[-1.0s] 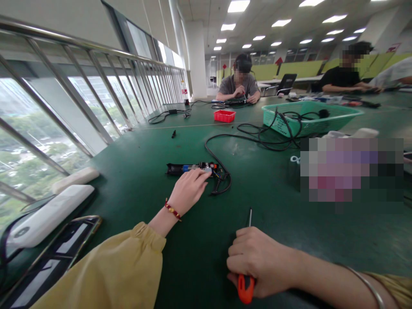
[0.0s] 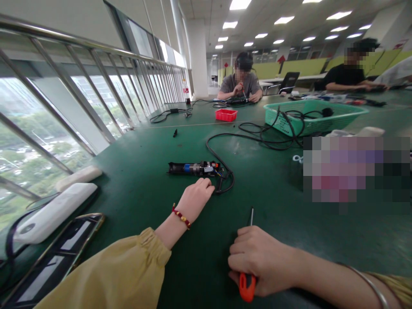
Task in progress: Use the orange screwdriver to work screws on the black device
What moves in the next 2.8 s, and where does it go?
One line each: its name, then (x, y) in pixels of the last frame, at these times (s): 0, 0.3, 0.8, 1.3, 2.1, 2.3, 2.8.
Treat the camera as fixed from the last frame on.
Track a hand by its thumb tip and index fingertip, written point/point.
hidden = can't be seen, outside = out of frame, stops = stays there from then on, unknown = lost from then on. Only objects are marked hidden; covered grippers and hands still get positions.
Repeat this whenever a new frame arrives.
orange and black screwdriver: (248, 261) (247, 261) (248, 260) (248, 261) (247, 261) (247, 260) (260, 242)
left hand: (207, 191)/(211, 191) (209, 181)/(211, 181) (211, 169)/(213, 169) (210, 170)/(213, 170) (212, 170)/(213, 170) (212, 172)/(214, 172) (205, 176)/(199, 164)
right hand: (234, 279)/(243, 276) (234, 280)/(242, 276) (233, 280)/(242, 276) (234, 280)/(242, 276) (234, 278)/(242, 276) (234, 278)/(242, 276) (264, 249)/(247, 234)

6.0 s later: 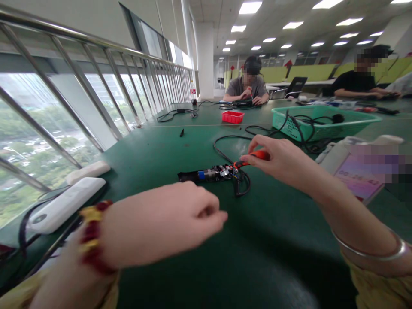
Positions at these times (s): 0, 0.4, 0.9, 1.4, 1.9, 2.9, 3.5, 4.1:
left hand: (207, 196)/(198, 199) (221, 181)/(213, 169) (220, 183)/(214, 171) stops
right hand: (243, 160)/(252, 155) (245, 162)/(265, 163) (251, 162)/(250, 158) (246, 163)/(242, 154) (249, 163)/(253, 156) (246, 160)/(244, 158) (245, 163)/(254, 159) (251, 161)/(249, 158)

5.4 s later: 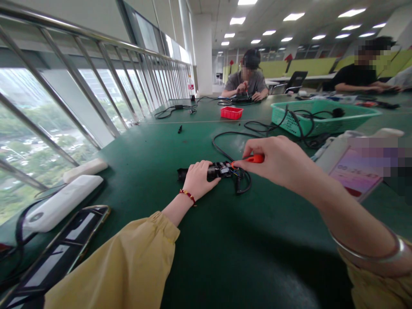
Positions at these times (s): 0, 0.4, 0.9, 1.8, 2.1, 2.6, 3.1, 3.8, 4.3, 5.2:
orange and black screwdriver: (244, 160) (243, 159) (242, 155) (244, 154) (242, 153) (242, 154) (244, 157) (244, 155) (242, 158) (249, 165)
right hand: (240, 163)/(247, 161) (239, 158)/(246, 160) (241, 157)/(250, 154) (249, 155)/(245, 151) (247, 155)/(245, 144) (245, 156)/(250, 151) (242, 156)/(254, 156) (242, 158)/(249, 156) (236, 155)/(241, 155) (250, 164)/(250, 157)

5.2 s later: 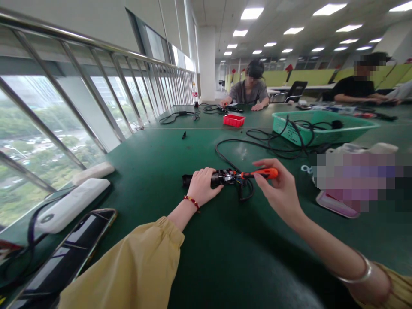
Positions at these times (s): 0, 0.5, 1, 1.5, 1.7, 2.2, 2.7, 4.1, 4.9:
orange and black screwdriver: (253, 174) (265, 195) (272, 196) (269, 197) stops
right hand: (254, 174)/(254, 167) (266, 201)/(265, 188) (274, 202)/(269, 196) (271, 203)/(265, 197) (273, 202)/(268, 197) (273, 202)/(267, 199) (273, 200)/(274, 192) (274, 201)/(278, 192) (273, 203)/(278, 204)

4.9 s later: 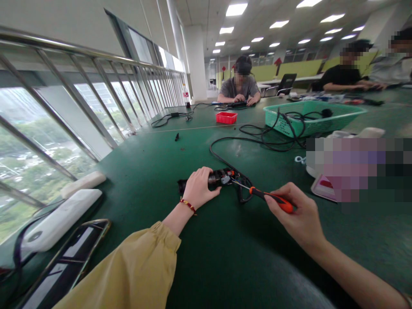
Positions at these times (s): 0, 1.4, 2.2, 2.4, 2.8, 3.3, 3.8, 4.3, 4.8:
orange and black screwdriver: (263, 195) (261, 195) (262, 195) (261, 187) (262, 185) (262, 195) (260, 193) (258, 188) (258, 198)
right hand: (267, 198)/(272, 199) (264, 200)/(266, 191) (264, 199)/(266, 186) (269, 198)/(277, 180) (272, 194)/(277, 177) (264, 199)/(264, 191) (263, 199)/(261, 189) (263, 198)/(265, 184) (257, 206)/(254, 197)

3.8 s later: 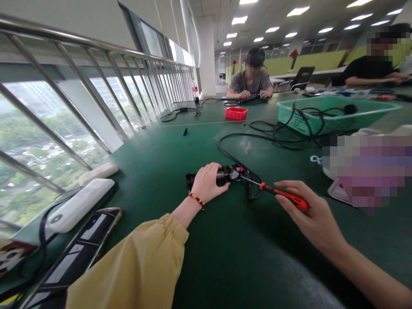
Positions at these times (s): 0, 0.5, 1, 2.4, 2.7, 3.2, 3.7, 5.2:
right hand: (276, 197)/(274, 187) (277, 196)/(279, 181) (269, 204)/(266, 195) (283, 197)/(284, 192) (287, 196)/(287, 188) (292, 198)/(299, 196) (289, 199)/(290, 193) (284, 202)/(291, 186)

